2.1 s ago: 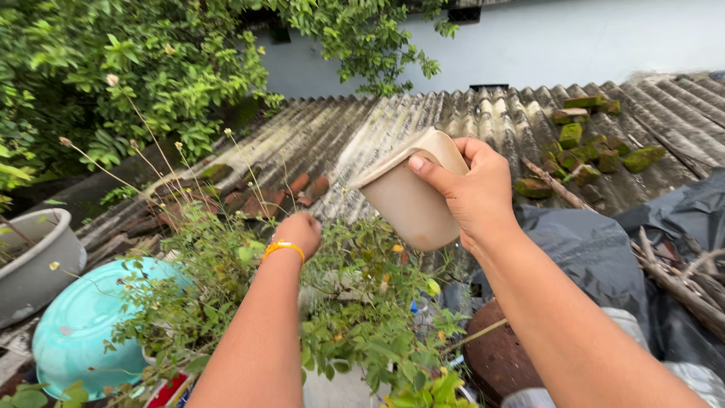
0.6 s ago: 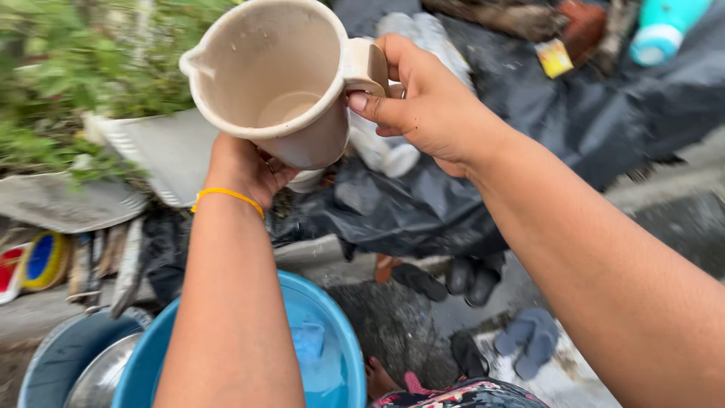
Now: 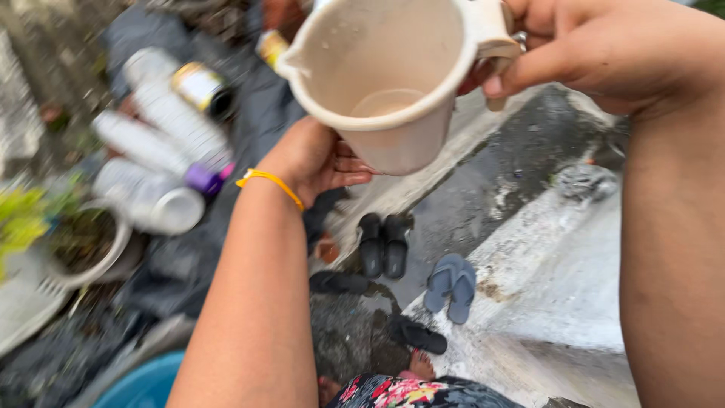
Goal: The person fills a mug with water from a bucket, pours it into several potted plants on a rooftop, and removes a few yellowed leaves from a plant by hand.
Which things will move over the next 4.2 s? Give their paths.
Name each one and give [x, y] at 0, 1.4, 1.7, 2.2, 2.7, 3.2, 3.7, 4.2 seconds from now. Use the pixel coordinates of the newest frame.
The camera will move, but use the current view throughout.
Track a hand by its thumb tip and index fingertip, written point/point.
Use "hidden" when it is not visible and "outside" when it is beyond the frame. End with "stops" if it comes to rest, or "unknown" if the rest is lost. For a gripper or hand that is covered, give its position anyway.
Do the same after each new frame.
beige plastic mug: [385, 79] outside outside outside outside outside outside outside
left hand: [351, 108]/[374, 139] outside outside outside outside outside outside outside
right hand: [492, 91]/[472, 68] outside outside outside outside outside outside outside

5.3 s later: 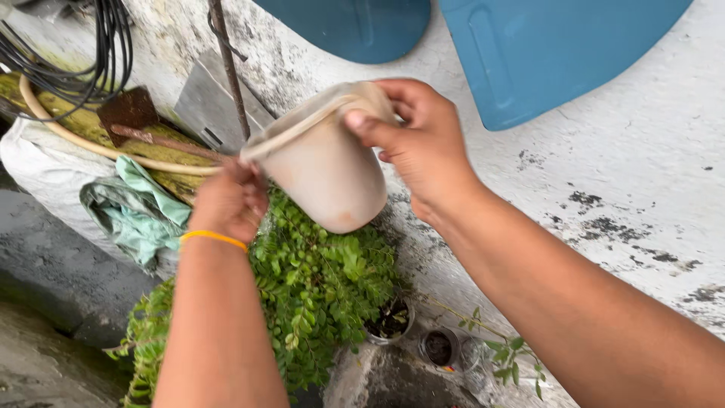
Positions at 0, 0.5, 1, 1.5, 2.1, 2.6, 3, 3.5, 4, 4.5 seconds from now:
beige plastic mug: [323, 156] [315, 165] [327, 154] [262, 146] [360, 176] [316, 140] [372, 173] [323, 147] [424, 191] [481, 241]
left hand: [239, 176]/[254, 175] [273, 200]/[278, 201] [251, 188]/[262, 180] [255, 172]/[254, 172] [266, 184]/[268, 173] [293, 184]/[288, 177] [291, 180]/[284, 174] [297, 177]/[295, 179] [335, 170]/[336, 164] [412, 245]/[407, 236]
right hand: [352, 119]/[368, 91] [302, 154]/[306, 107] [346, 118]/[361, 94] [260, 168]/[248, 116] [356, 143]/[365, 118] [314, 146]/[314, 98] [384, 128]/[390, 108] [327, 180]/[324, 134] [445, 158]/[445, 132] [472, 252]/[465, 214]

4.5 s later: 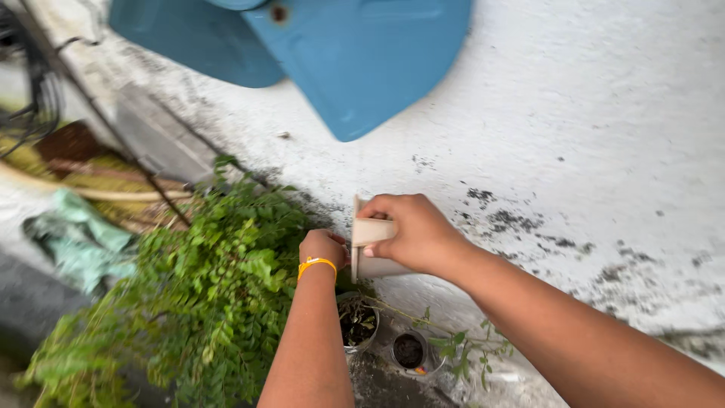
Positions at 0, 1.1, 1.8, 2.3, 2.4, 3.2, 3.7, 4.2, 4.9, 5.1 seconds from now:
beige plastic mug: [376, 244] [385, 192] [554, 275] outside outside outside hidden hidden hidden hidden
left hand: [346, 253]/[342, 244] [355, 246]/[348, 234] [468, 283]/[464, 284] outside outside outside outside outside outside outside
right hand: [366, 255]/[361, 220] [369, 248]/[354, 222] [564, 275]/[566, 236] outside outside unknown

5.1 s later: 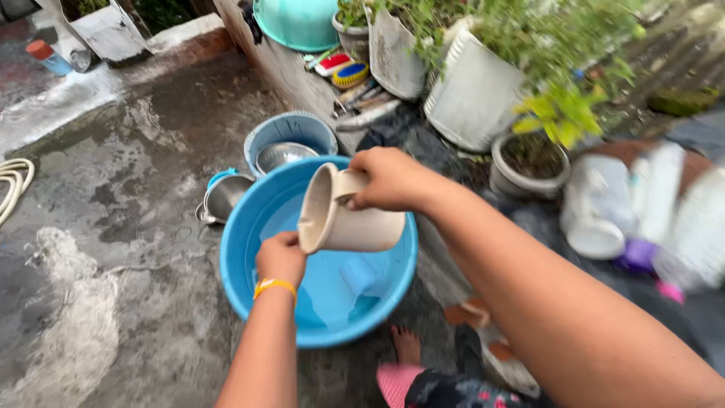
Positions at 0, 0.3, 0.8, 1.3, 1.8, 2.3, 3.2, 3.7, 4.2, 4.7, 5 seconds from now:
beige plastic mug: [349, 213] [336, 170] [334, 197] [365, 213] [351, 226] [346, 146] [439, 25] outside hidden hidden hidden
left hand: [308, 243]/[304, 235] [294, 207]/[296, 200] [294, 261]/[291, 259] [307, 268]/[309, 267] [314, 266]/[317, 266] [331, 189]/[335, 193] [415, 56]/[426, 56] outside unknown
right hand: [352, 211]/[353, 178] [339, 164]/[344, 144] [336, 215]/[342, 202] [360, 228]/[356, 224] [356, 238]/[363, 225] [364, 169]/[371, 156] [457, 44]/[484, 29] outside unknown

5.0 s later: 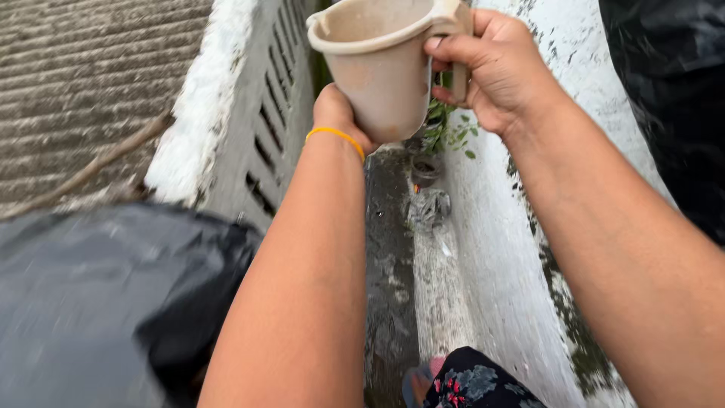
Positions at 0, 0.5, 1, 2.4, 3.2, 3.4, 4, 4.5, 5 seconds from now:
beige plastic mug: [382, 62] outside outside outside outside outside outside outside outside
left hand: [350, 82]/[374, 65] outside outside outside outside outside outside outside outside
right hand: [432, 44]/[438, 32] outside outside outside outside outside outside outside outside

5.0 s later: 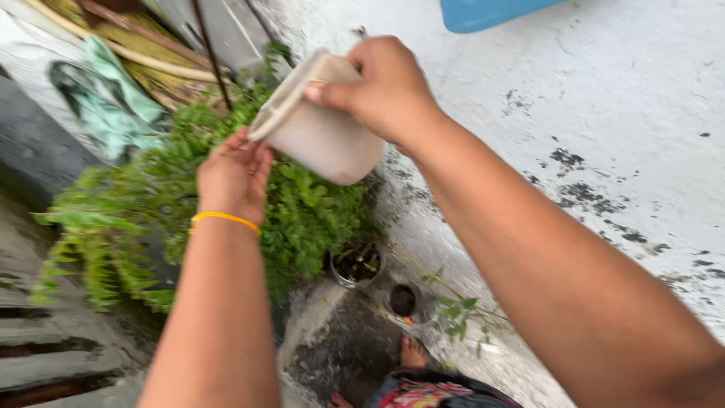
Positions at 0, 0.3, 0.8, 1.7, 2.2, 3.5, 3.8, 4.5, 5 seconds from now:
beige plastic mug: [317, 119] [353, 114] [384, 252] [334, 251] [341, 251] [381, 271] [382, 267] [382, 256] [371, 278]
left hand: [246, 141]/[247, 129] [272, 163]/[264, 138] [331, 258]/[323, 253] [299, 255]/[294, 249] [300, 263]/[299, 255] [358, 278]/[353, 276] [351, 272]/[353, 270] [344, 285]/[344, 285] [330, 285]/[331, 283]
right hand: [314, 101]/[341, 89] [376, 119]/[387, 113] [423, 264]/[417, 253] [326, 242]/[329, 225] [347, 253]/[347, 242] [385, 280]/[385, 270] [384, 267]/[388, 257] [402, 267]/[400, 258] [390, 287]/[384, 275]

